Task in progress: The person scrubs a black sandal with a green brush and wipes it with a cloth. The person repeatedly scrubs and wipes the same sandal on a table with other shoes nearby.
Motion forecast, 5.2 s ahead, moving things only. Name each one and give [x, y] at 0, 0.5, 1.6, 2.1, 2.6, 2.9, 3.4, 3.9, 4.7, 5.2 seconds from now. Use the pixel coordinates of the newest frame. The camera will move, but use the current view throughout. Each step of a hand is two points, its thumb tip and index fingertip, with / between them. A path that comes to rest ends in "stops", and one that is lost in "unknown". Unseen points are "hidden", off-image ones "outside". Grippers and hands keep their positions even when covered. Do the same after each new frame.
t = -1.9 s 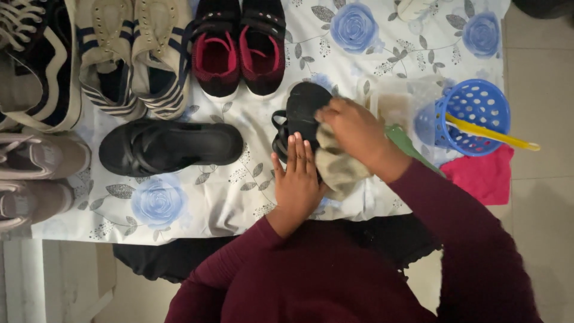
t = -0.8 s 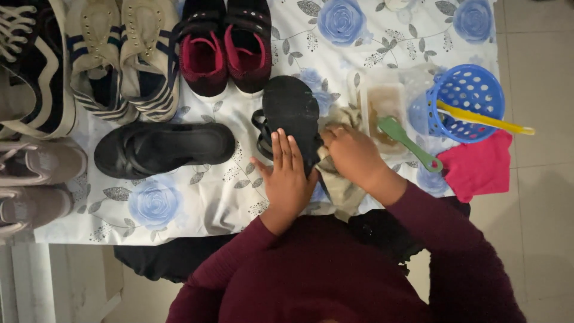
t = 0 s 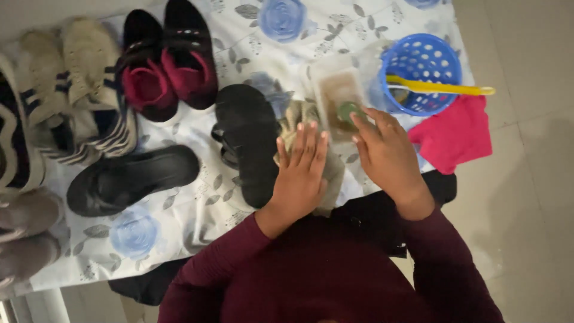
green scrub brush: [353, 118] [369, 123] [362, 133] [370, 130] [365, 135] [306, 138] [260, 134] [255, 139] [258, 137] [263, 134]
beige cloth: [312, 153] [319, 141] [311, 144] [311, 144] [318, 154] [307, 152] [276, 180] stops
left hand: [316, 165]/[326, 132] [356, 153]/[326, 117] [349, 149]/[327, 116] [350, 147]/[327, 115] [336, 156]/[319, 118] [333, 185]/[317, 152] [281, 185]/[244, 162] [284, 178]/[237, 157] stops
right hand: [354, 136]/[351, 114] [392, 157]/[383, 127] [385, 154]/[377, 129] [393, 151]/[386, 125] [374, 156]/[381, 125] [320, 160]/[316, 135] [267, 149]/[264, 138] [257, 154]/[255, 144] [258, 151]/[258, 141] [265, 145]/[262, 137]

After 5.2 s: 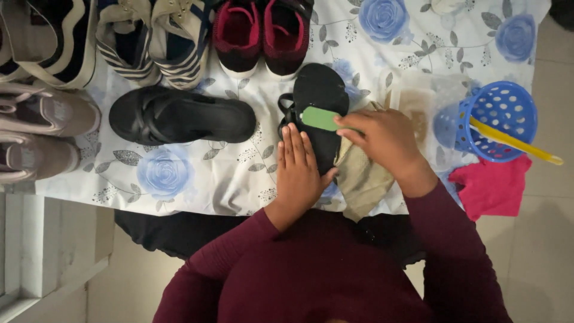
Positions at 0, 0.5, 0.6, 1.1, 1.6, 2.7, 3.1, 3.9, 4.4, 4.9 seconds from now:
green scrub brush: [326, 120] [319, 112] [315, 117] [334, 124] [328, 125] [337, 127] [332, 134] [349, 131] [348, 133] [347, 120]
right hand: [341, 132]/[338, 123] [330, 126]/[330, 115] [326, 130]/[326, 123] [349, 136]/[344, 125] [353, 150]/[335, 129] [362, 162]/[343, 132] [358, 174]/[339, 138] [363, 172]/[356, 137] [364, 178]/[355, 139] [359, 166]/[355, 127]

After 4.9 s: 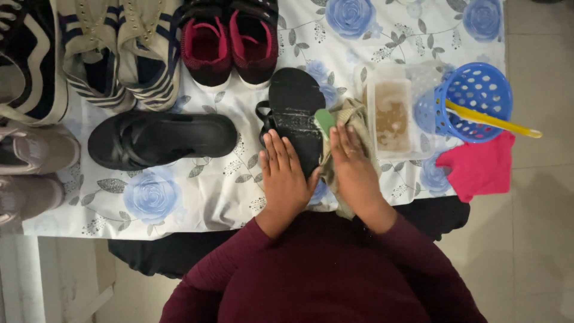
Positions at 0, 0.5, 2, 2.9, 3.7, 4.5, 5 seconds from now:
green scrub brush: [325, 122] [304, 123] [286, 116] [282, 121] [286, 124] [293, 122] [292, 116]
right hand: [343, 165]/[333, 128] [329, 159]/[309, 129] [323, 132]/[291, 119] [313, 146]/[290, 126] [328, 134]/[292, 128] [343, 133]/[304, 127] [336, 128]/[299, 119]

